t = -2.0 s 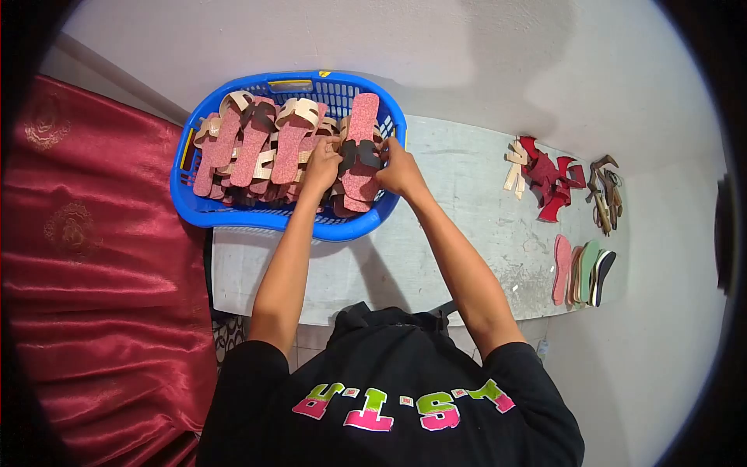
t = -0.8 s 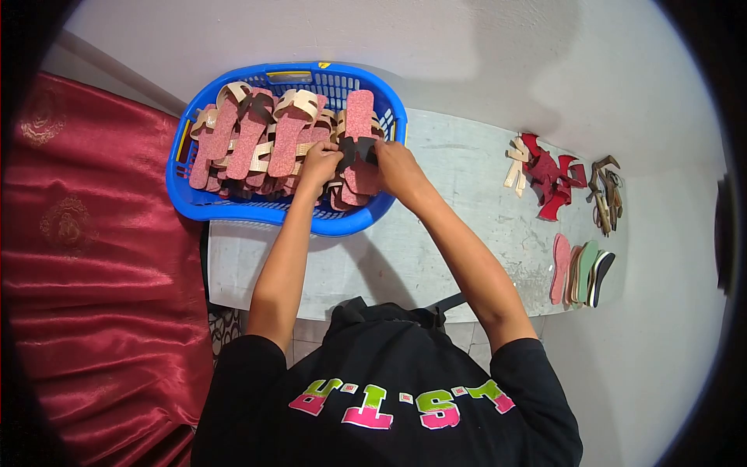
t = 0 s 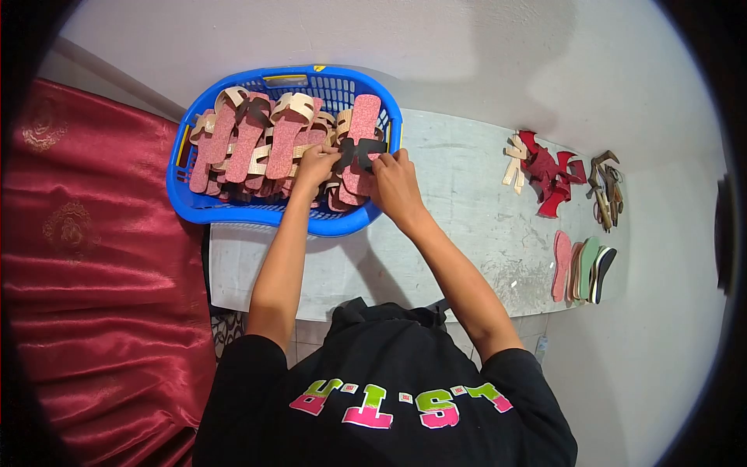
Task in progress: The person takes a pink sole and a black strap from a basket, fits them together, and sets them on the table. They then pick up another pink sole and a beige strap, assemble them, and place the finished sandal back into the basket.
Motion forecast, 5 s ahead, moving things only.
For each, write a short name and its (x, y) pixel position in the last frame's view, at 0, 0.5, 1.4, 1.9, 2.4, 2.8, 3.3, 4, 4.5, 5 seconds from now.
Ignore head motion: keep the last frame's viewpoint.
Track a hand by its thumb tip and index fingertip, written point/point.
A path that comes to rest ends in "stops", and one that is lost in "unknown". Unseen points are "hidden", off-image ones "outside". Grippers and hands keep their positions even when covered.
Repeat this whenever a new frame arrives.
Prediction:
pink sole: (362, 140) (361, 136) (362, 136) (362, 136) (360, 136) (370, 135) (452, 225) (485, 249) stops
black H-shaped strap: (357, 153) (361, 149) (360, 147) (360, 145) (357, 151) (368, 150) (457, 236) (493, 250) (479, 152) (476, 151)
left hand: (339, 155)/(337, 153) (340, 154)/(342, 156) (332, 159)/(335, 155) (334, 154)/(335, 153) (349, 148)/(343, 158) (359, 153)/(358, 148) (458, 237)/(451, 225) (484, 246)/(478, 243) (475, 160)/(474, 160) (491, 191)/(484, 182)

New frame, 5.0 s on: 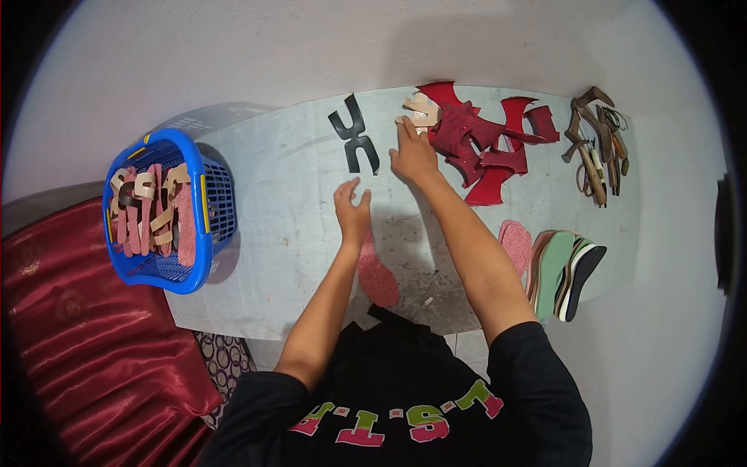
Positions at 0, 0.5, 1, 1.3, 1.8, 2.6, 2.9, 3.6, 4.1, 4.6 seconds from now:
tan textured H-shaped strap: (420, 116) (375, 218) (363, 274) (375, 275) (377, 270) (396, 273) (370, 277) (381, 271) (370, 279) (375, 289)
left hand: (367, 193)/(358, 181) (377, 226)/(380, 214) (347, 282)/(353, 270) (342, 285)/(348, 282) (349, 289)/(354, 286) (357, 293)/(335, 280) (365, 293)/(365, 285) (367, 294)/(364, 278) (367, 292)/(361, 283) (370, 300)/(368, 292)
right hand: (396, 152)/(403, 126) (409, 232)/(416, 219) (411, 283)/(410, 286) (415, 280)/(415, 281) (407, 283)/(407, 280) (410, 280)/(414, 265) (384, 289)/(384, 273) (402, 276)/(409, 260) (386, 295)/(390, 278) (394, 297)/(389, 277)

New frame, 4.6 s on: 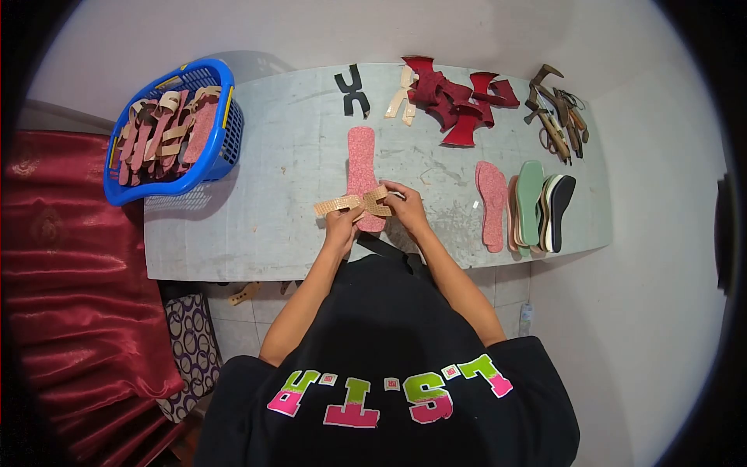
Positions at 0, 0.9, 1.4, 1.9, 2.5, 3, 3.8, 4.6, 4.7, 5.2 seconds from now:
pink sole: (363, 179) (374, 181) (376, 181) (388, 177) (387, 178) (381, 181) (378, 189) (374, 180) (372, 180) (335, 169)
tan textured H-shaped strap: (365, 203) (378, 204) (378, 206) (385, 201) (387, 201) (381, 205) (382, 214) (380, 205) (379, 205) (343, 197)
left hand: (361, 203)/(360, 197) (353, 206)/(354, 193) (362, 208)/(363, 197) (359, 203)/(362, 186) (366, 209)/(364, 192) (364, 207)/(363, 195) (366, 215)/(365, 203) (362, 205)/(358, 196) (360, 204)/(356, 196) (320, 201)/(317, 179)
right hand: (385, 199)/(380, 182) (396, 200)/(395, 184) (395, 195)/(395, 188) (404, 192)/(406, 185) (403, 197)/(403, 186) (404, 199)/(402, 191) (402, 210)/(400, 196) (396, 203)/(394, 189) (395, 200)/(396, 186) (364, 192)/(368, 176)

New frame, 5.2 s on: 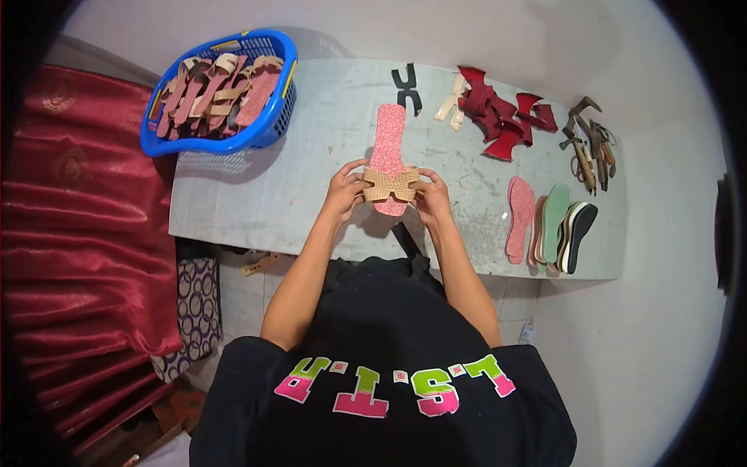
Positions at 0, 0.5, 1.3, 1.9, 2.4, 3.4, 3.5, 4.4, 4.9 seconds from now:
pink sole: (388, 158) (364, 129) (261, 79) stops
tan textured H-shaped strap: (391, 184) (363, 160) (259, 92) (258, 100) (255, 100) (255, 96) (256, 97) (249, 93) (255, 91)
left hand: (369, 184)/(369, 164) (337, 154)/(343, 140) (239, 94)/(241, 82) (249, 100)/(245, 94) (241, 100)/(246, 94) (250, 94)/(252, 91) (250, 96)/(252, 91) (237, 102)/(236, 95) (302, 174)/(303, 161)
right hand: (412, 184)/(417, 169) (379, 160)/(379, 149) (263, 91)/(275, 73) (261, 94)/(263, 80) (259, 102)/(260, 88) (246, 108)/(246, 89) (245, 108)/(245, 89) (249, 110)/(249, 86) (323, 164)/(330, 141)

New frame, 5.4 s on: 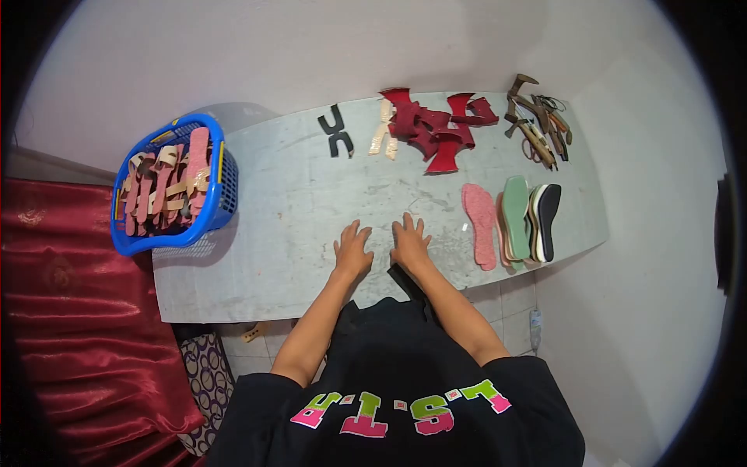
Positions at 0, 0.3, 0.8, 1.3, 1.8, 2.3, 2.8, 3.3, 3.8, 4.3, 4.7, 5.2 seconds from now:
pink sole: (480, 224) (480, 224) (480, 224) (479, 218) (369, 216) (348, 218) (357, 218) (439, 212) (468, 221) stops
left hand: (371, 254)/(370, 230) (371, 260)/(372, 233) (424, 231)/(428, 213) (469, 202)/(463, 193) (346, 204)/(345, 200) (325, 214)/(323, 209) (320, 216)/(318, 211) (337, 211)/(336, 203) (337, 221)/(332, 203) (348, 210)/(348, 196) (380, 161)/(377, 152) (379, 161)/(367, 148)
right hand: (396, 251)/(396, 225) (402, 257)/(401, 230) (450, 241)/(456, 225) (471, 251)/(483, 236) (386, 248)/(387, 225) (363, 248)/(364, 220) (369, 246)/(369, 234) (434, 242)/(447, 229) (392, 242)/(395, 233) (377, 209)/(378, 202) (393, 148)/(399, 143) (388, 138)/(393, 142)

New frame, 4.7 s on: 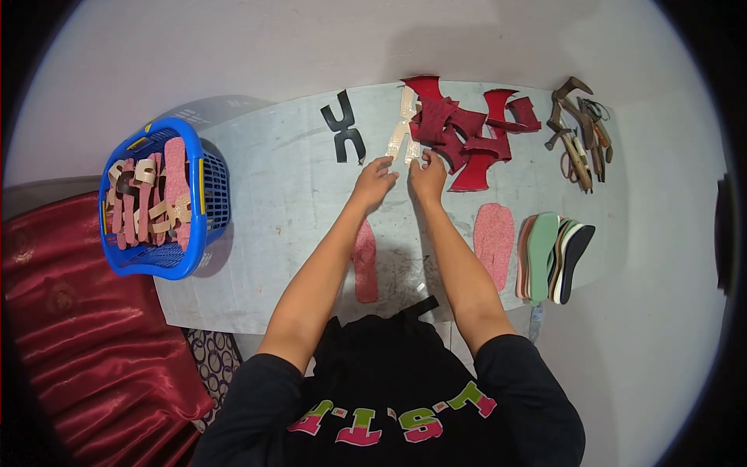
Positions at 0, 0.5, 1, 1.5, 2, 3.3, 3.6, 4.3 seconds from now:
cream H-shaped strap: (405, 125) (404, 124) (398, 157) (371, 255) (354, 252) (363, 261) (366, 264) (353, 252)
left hand: (398, 176)/(394, 161) (396, 172)/(382, 152) (362, 156)/(386, 161) (345, 249)/(343, 237) (317, 266)/(318, 249) (328, 266)/(328, 260) (332, 270)/(333, 258) (339, 261)/(343, 259)
right hand: (415, 160)/(422, 151) (409, 145)/(415, 150) (419, 165)/(401, 151) (401, 271)/(401, 271) (396, 277)/(400, 261) (404, 267)/(408, 258) (406, 266)/(410, 258) (389, 261)/(389, 255)

